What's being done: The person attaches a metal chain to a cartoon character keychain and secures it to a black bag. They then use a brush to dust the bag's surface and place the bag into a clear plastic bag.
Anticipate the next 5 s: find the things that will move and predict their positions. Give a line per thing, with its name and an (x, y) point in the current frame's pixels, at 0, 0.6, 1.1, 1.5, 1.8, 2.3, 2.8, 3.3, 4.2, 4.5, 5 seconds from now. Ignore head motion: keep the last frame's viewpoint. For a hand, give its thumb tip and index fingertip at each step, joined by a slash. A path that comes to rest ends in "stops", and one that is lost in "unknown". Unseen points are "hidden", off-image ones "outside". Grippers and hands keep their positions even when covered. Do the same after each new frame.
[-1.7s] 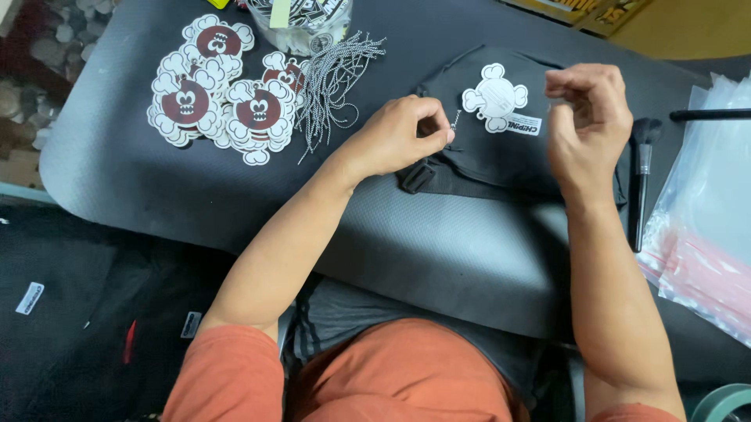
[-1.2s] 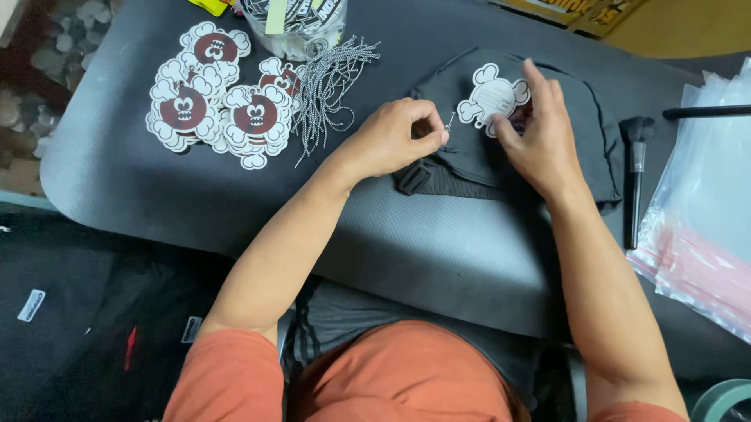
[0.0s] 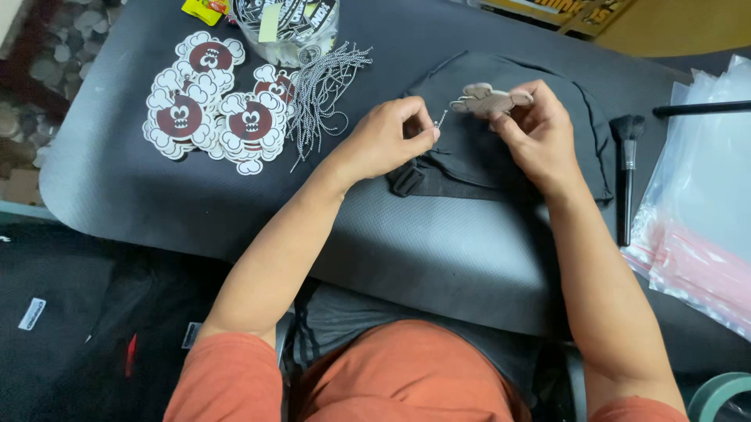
cartoon character keychain tag: (490, 101) (473, 111) (473, 111) (473, 112) (468, 110) (447, 103) (459, 117) (455, 117) (453, 115) stops
metal ball chain: (441, 120) (448, 124) (424, 153) (427, 153) (425, 152) (423, 149) (430, 144) (427, 149) (432, 141) (430, 144) (430, 146)
left hand: (436, 138)/(430, 136) (441, 145)/(434, 142) (425, 115)/(428, 109) (438, 113)/(476, 101) (443, 112)/(469, 101) (419, 112)/(424, 104) (427, 122)/(431, 124) (428, 122)/(430, 127) (426, 119)/(433, 121) stops
right hand: (496, 115)/(505, 97) (449, 135)/(451, 126) (450, 142)/(449, 141) (450, 143)/(453, 150) (450, 142)/(453, 149) (439, 144)/(439, 145) (438, 145)/(436, 147) (437, 145)/(437, 148) (435, 146)/(437, 148) (436, 143)/(440, 143) (438, 139)/(444, 138)

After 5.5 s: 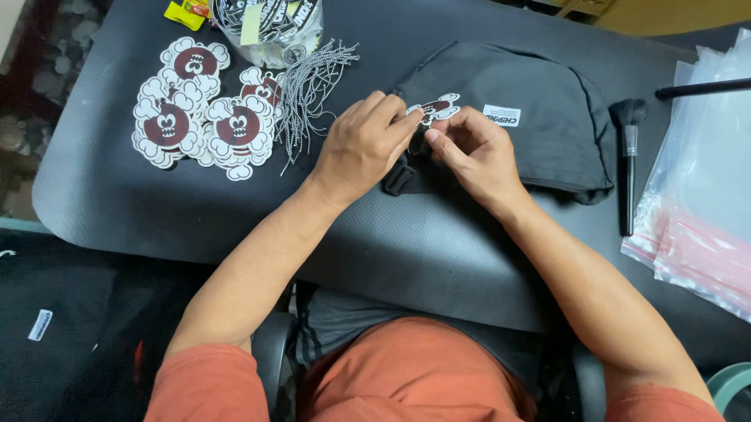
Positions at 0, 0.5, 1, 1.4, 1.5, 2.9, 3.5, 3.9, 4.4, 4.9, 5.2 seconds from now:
cartoon character keychain tag: (434, 110) (438, 112) (437, 111) (433, 109) (432, 111) (433, 125) (426, 122) (435, 119) (432, 116) (429, 119) (427, 136)
metal ball chain: (420, 143) (421, 143) (420, 143) (420, 143) (420, 143) (428, 130) (425, 141) (425, 141) (425, 133) stops
left hand: (410, 111)/(414, 118) (414, 118)/(419, 119) (413, 116)/(415, 121) (413, 119)/(417, 120) (413, 120)/(418, 120) (427, 125)/(430, 121) (407, 147)/(391, 138) (412, 150)/(404, 139) (414, 138)/(413, 135) (420, 130)/(416, 126) (422, 135)/(414, 137)
right hand: (429, 134)/(434, 132) (430, 130)/(435, 134) (429, 133)/(435, 135) (453, 113)/(429, 134) (458, 109)/(431, 133) (426, 142)/(435, 122) (434, 132)/(439, 134) stops

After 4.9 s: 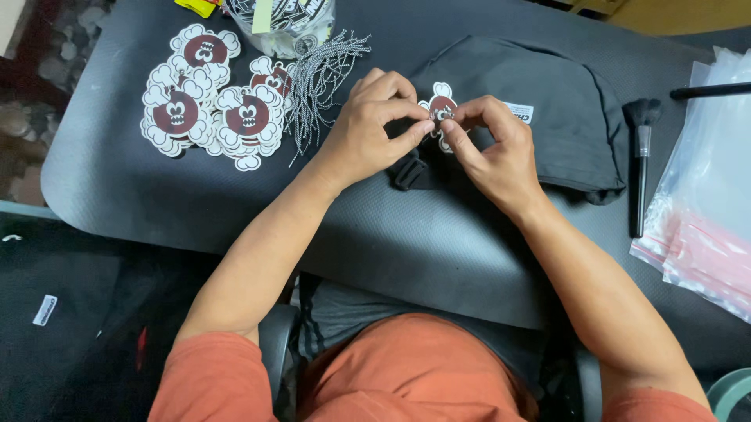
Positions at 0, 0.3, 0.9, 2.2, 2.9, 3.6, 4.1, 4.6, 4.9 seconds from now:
cartoon character keychain tag: (441, 113) (439, 130) (438, 133) (447, 135) (446, 134) (440, 136) (437, 140) stops
metal ball chain: (439, 120) (435, 123) (438, 122) (431, 125) (429, 125) (425, 127) (436, 130) stops
right hand: (447, 123)/(454, 124) (443, 125)/(451, 123) (441, 124)/(443, 120) (433, 125)/(434, 119) (429, 136)/(434, 125) (436, 135)/(434, 121) (443, 125)/(439, 98) (440, 126)/(432, 113) (440, 129)/(442, 122)

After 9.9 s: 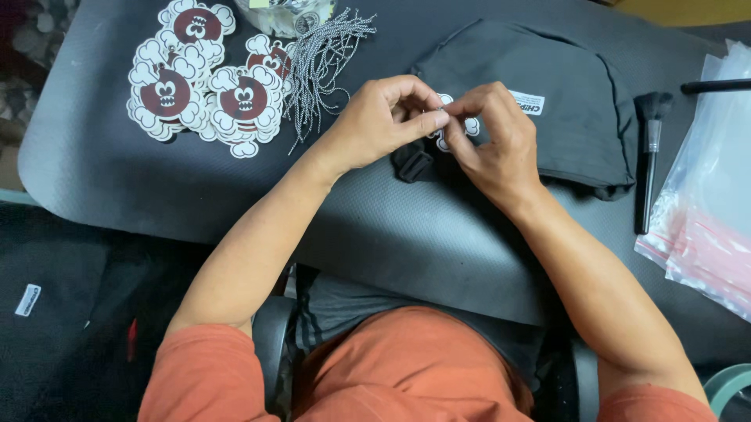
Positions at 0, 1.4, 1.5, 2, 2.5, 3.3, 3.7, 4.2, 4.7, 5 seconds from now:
left hand: (445, 120)/(439, 114) (433, 109)/(429, 105) (433, 109)/(429, 105) (435, 112)/(429, 109) (436, 112)/(429, 108) (437, 117)/(433, 115) (433, 114)/(427, 112) (436, 118)/(429, 116) (426, 108)/(429, 100) (434, 116)/(433, 107)
right hand: (450, 110)/(456, 117) (443, 117)/(445, 112) (444, 117)/(446, 110) (442, 118)/(448, 115) (448, 116)/(443, 109) (442, 119)/(451, 116) (447, 121)/(441, 120) (439, 120)/(442, 121) (436, 122)/(436, 111) (440, 118)/(444, 118)

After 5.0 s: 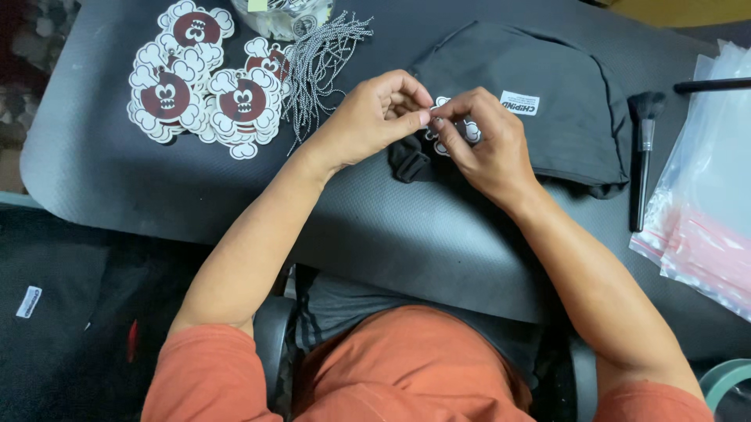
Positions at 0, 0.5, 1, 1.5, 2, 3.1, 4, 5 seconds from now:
left hand: (430, 117)/(429, 108) (428, 123)/(433, 120) (429, 120)/(430, 122) (420, 119)/(420, 120) (418, 106)/(417, 113) (416, 112)/(416, 115) (418, 111)/(415, 114) (423, 120)/(418, 118)

